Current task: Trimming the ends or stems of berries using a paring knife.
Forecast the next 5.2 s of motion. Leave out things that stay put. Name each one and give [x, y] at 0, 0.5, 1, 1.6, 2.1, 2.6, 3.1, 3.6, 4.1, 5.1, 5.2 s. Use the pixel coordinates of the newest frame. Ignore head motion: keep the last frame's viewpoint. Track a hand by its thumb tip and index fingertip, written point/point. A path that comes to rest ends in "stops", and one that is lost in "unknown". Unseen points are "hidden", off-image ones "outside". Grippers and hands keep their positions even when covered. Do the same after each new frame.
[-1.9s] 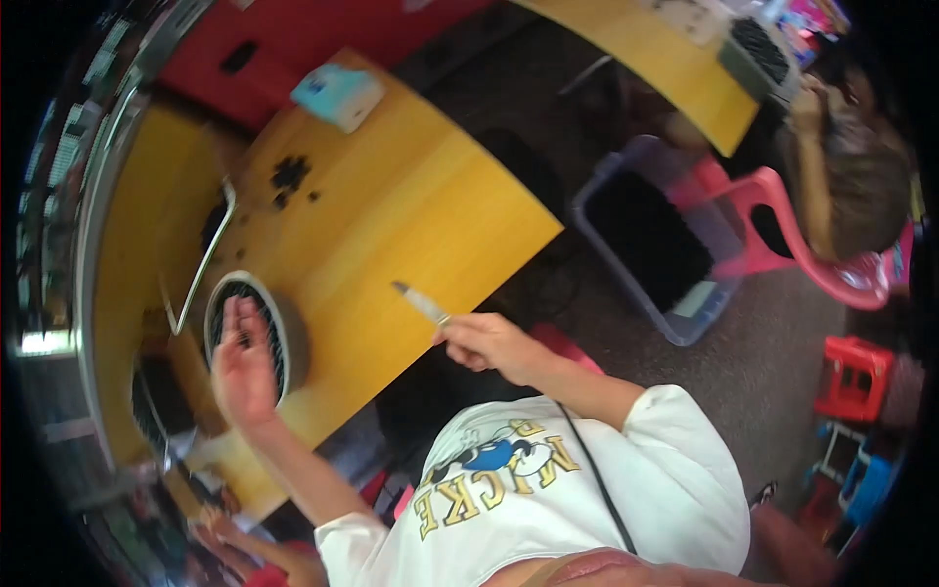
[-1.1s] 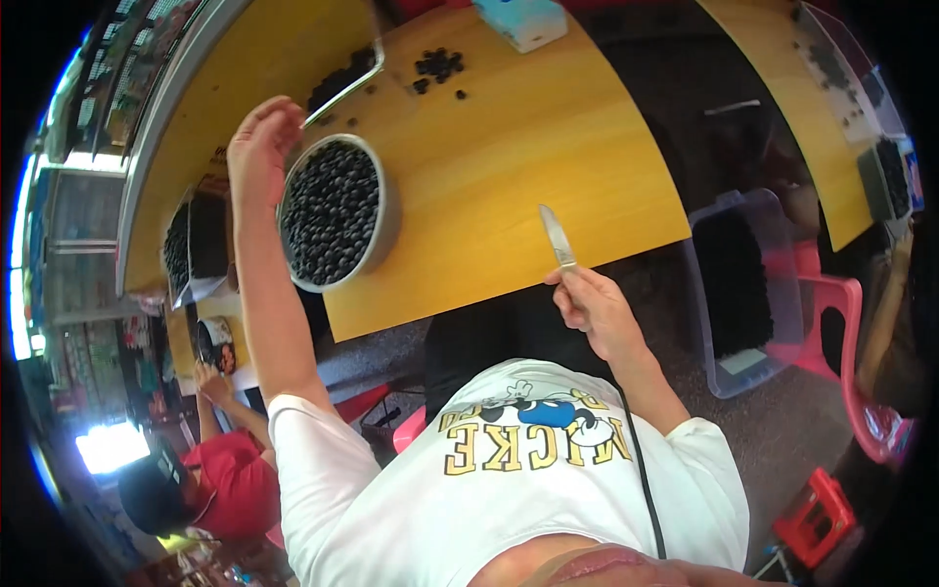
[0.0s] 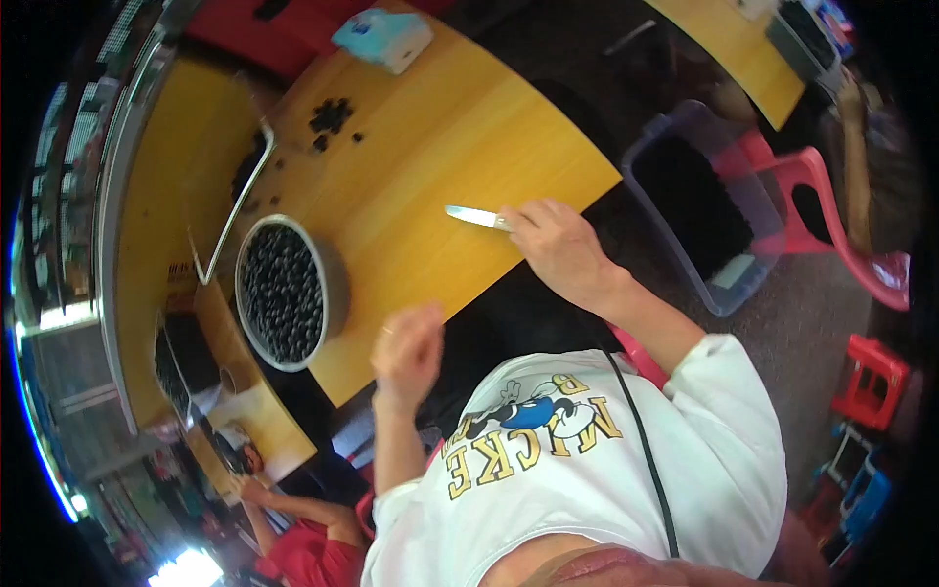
black bag with strap: [570, 114] [570, 114] [570, 114] [569, 110] [567, 109] [590, 134] [787, 194] [882, 229] [881, 248] [589, 102] [586, 100]
left hand: [431, 325]/[434, 315] [443, 369]/[445, 361] [436, 345]/[434, 340] [437, 343]/[434, 343] [439, 340]/[439, 338] [445, 335]/[446, 335] [453, 328]/[451, 334] [458, 324]/[459, 323] [457, 325]/[459, 324] [438, 333]/[440, 329] [437, 335]/[439, 330]
right hand: [522, 237]/[515, 210] [622, 127]/[621, 118] [553, 149]/[564, 129] [558, 142]/[562, 131] [558, 135]/[562, 126] [620, 131]/[622, 123] [835, 208]/[835, 182] [820, 182]/[816, 148] [814, 165]/[805, 131] [595, 84]/[597, 81] [590, 87]/[592, 83]

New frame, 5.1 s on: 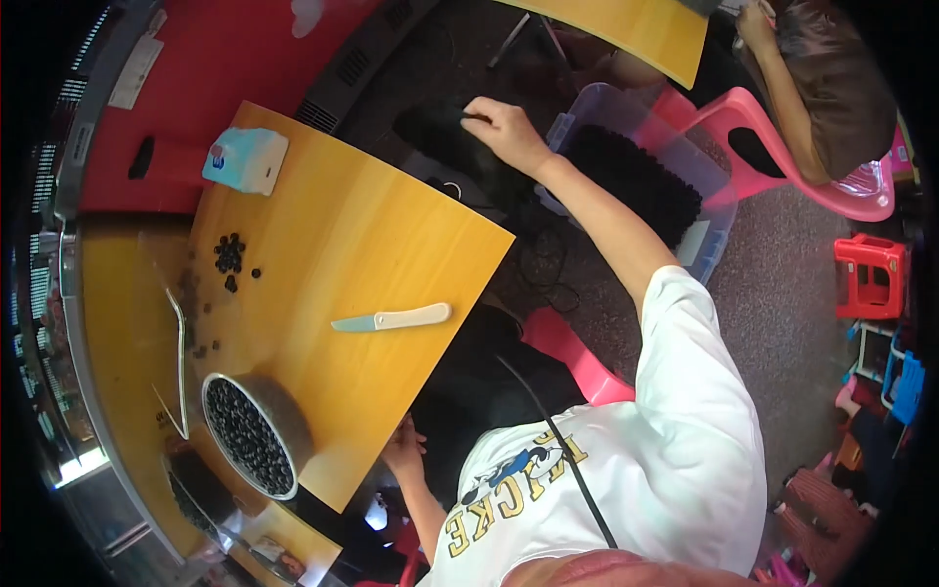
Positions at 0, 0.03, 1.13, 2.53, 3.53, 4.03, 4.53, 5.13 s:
paring knife with cream handle: [389, 320] [389, 320] [389, 320] [371, 349] [327, 404] [345, 463] [341, 447] [358, 433]
black bag with strap: [459, 151] [456, 150] [431, 149] hidden hidden hidden hidden hidden
dark berry: hidden hidden hidden hidden [328, 403] [335, 412] [344, 420] [345, 428]
left hand: [407, 419]/[408, 413] [407, 420]/[408, 414] [413, 421]/[412, 412] [271, 463]/[266, 458] [329, 414]/[322, 398] [331, 424]/[329, 407] [333, 430]/[339, 413] [341, 439]/[345, 433]
right hand: [466, 123]/[468, 117] [462, 127]/[464, 120] [450, 155]/[452, 139] [411, 333]/[388, 333] [350, 399]/[330, 386] [349, 433]/[328, 435] [363, 437]/[344, 419] [378, 418]/[363, 398]

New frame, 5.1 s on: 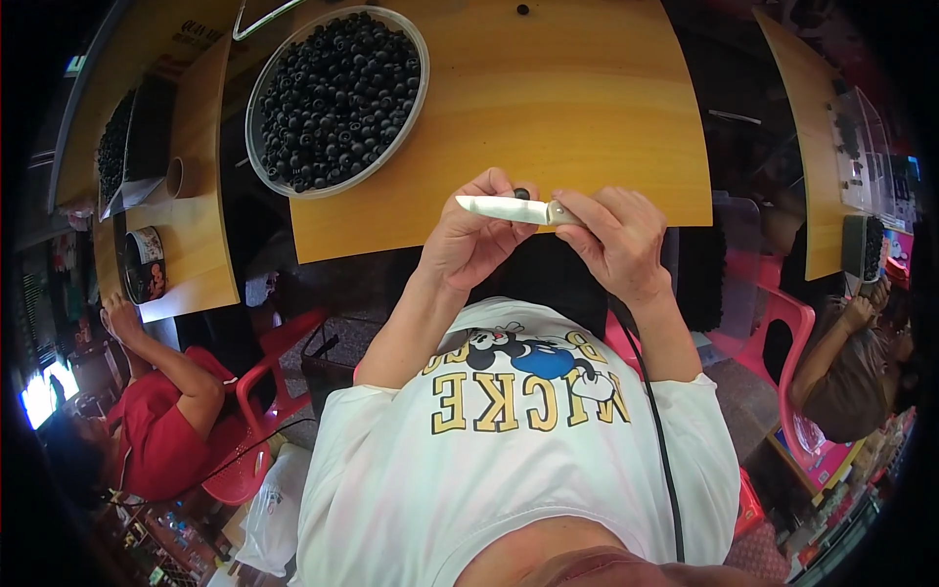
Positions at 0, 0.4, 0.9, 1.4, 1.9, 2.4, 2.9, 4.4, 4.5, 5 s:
paring knife with cream handle: [550, 213] [672, 151] [695, 191] [674, 178] [662, 159] [547, 192] [553, 230] [558, 206] [559, 198] [555, 218]
dark berry: [521, 194] [514, 192] [432, 206] hidden hidden hidden hidden hidden hidden hidden
dark berry: hidden hidden hidden hidden [391, 153] [527, 201] [522, 181] [530, 191] stops
left hand: [504, 198]/[505, 196] [501, 190]/[522, 173] [412, 200]/[421, 188] [303, 176]/[294, 170] [369, 158]/[385, 140] [516, 190]/[525, 182] [507, 182]/[519, 170] [509, 194]/[510, 193] [506, 190]/[516, 182] [512, 189]/[527, 183]
right hand: [563, 220]/[571, 193] [678, 162]/[658, 142] [705, 198]/[680, 178] [682, 190]/[653, 178] [666, 178]/[633, 171] [545, 207]/[539, 177] [548, 218]/[549, 198] [564, 222]/[572, 192] [571, 214]/[579, 186] [556, 233]/[566, 194]

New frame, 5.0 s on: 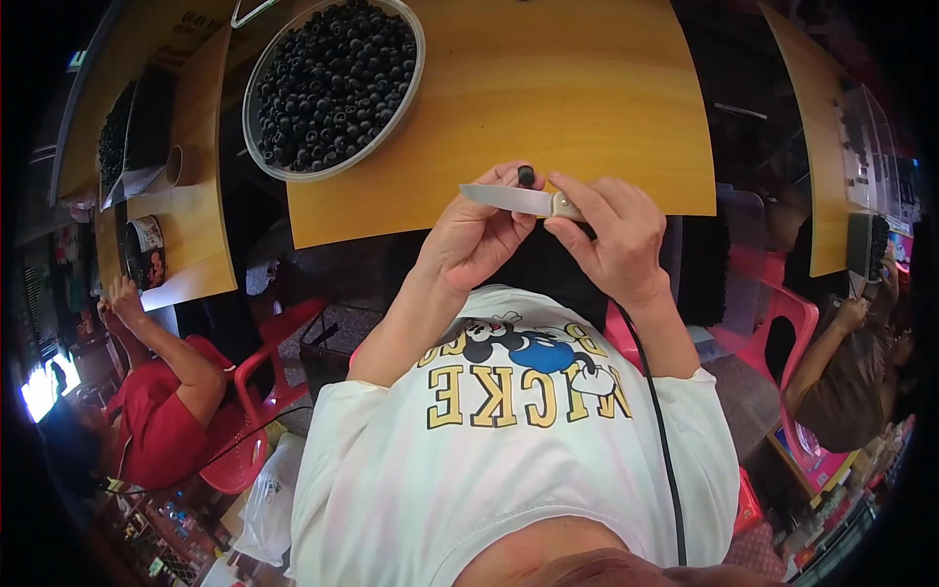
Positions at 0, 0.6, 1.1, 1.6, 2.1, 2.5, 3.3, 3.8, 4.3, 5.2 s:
paring knife with cream handle: [555, 205] [586, 174] [552, 217] [560, 220] [555, 206] [561, 208] [625, 160] [638, 175] [637, 178] [568, 197]
dark berry: [525, 176] [532, 187] [544, 184] [537, 181] [534, 185] [534, 187] [513, 215] hidden hidden hidden
left hand: [508, 172]/[523, 167] [513, 180]/[528, 177] [527, 181]/[536, 166] [520, 180]/[534, 171] [519, 190]/[526, 180] [521, 198]/[521, 187] [499, 205]/[528, 204] outside [331, 52]/[330, 38] [536, 164]/[539, 159]
right hand: [552, 217]/[563, 177] [578, 194]/[583, 166] [559, 199]/[557, 176] [555, 217]/[565, 197] [555, 222]/[561, 183] [560, 222]/[567, 183] [629, 167]/[629, 149] [641, 186]/[639, 165] [646, 190]/[640, 175] [568, 190]/[566, 159]

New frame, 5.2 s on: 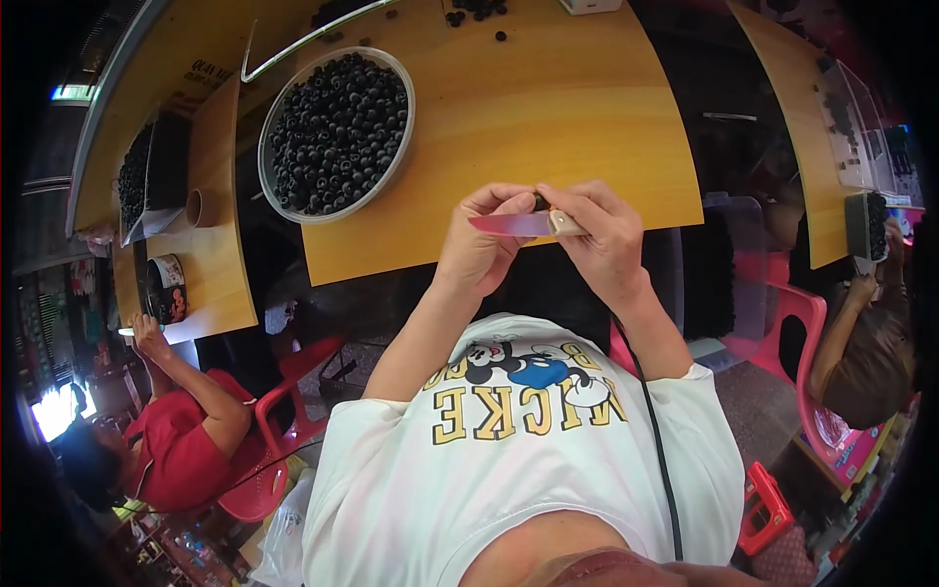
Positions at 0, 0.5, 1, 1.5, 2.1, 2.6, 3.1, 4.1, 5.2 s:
paring knife with cream handle: [553, 223] [549, 243] [541, 227] [631, 171] [614, 179] [604, 186] [602, 205] [547, 216] [548, 229]
dark berry: [540, 201] [523, 201] [522, 207] [517, 225] [463, 204] hidden hidden hidden hidden
dark berry: hidden hidden hidden hidden hidden hidden [475, 163] [522, 196] [521, 211]
left hand: [521, 197]/[525, 192] [508, 200]/[518, 192] [504, 205]/[512, 201] [507, 224]/[524, 206] [445, 197]/[455, 185] [355, 88]/[342, 103] [462, 148]/[465, 160] [506, 198]/[521, 191] [510, 215]/[514, 207]
right hand: [554, 217]/[547, 189] [540, 238]/[545, 211] [546, 240]/[548, 204] [630, 179]/[624, 160] [622, 189]/[615, 173] [614, 194]/[605, 175] [577, 208]/[574, 177] [555, 227]/[555, 193] [561, 231]/[559, 203]

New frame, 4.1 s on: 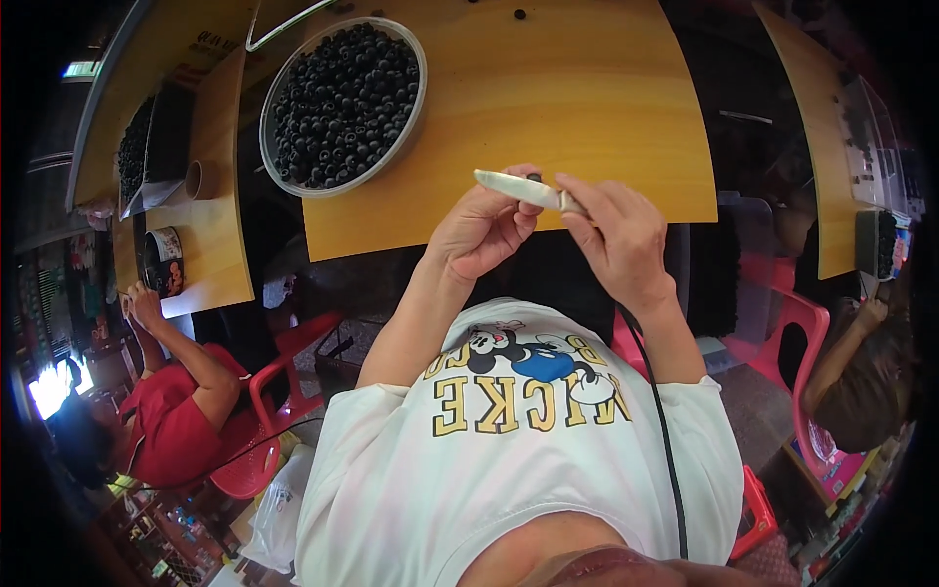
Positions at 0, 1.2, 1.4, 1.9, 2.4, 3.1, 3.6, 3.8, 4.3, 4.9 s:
paring knife with cream handle: [559, 200] [559, 213] [640, 164] [631, 174] [614, 177] [570, 182] [571, 194] [556, 213] [548, 214] [602, 166]
dark berry: [534, 178] [532, 193] [525, 195] [448, 166] hidden hidden hidden hidden hidden hidden
dark berry: hidden hidden hidden hidden hidden hidden hidden [519, 184] [521, 188] [518, 213]
left hand: [517, 178]/[532, 172] [520, 196]/[525, 189] [513, 191]/[525, 186] [427, 160]/[443, 148] [385, 72]/[370, 63] [529, 175]/[538, 153] [520, 189]/[525, 174] [500, 179]/[516, 170] [496, 184]/[517, 180] [496, 206]/[507, 197]
right hand: [567, 211]/[569, 176] [572, 216]/[572, 187] [643, 174]/[646, 154] [635, 183]/[636, 161] [623, 187]/[621, 164] [554, 189]/[561, 158] [562, 202]/[561, 172] [560, 226]/[563, 192] [548, 227]/[557, 190] [603, 183]/[607, 159]

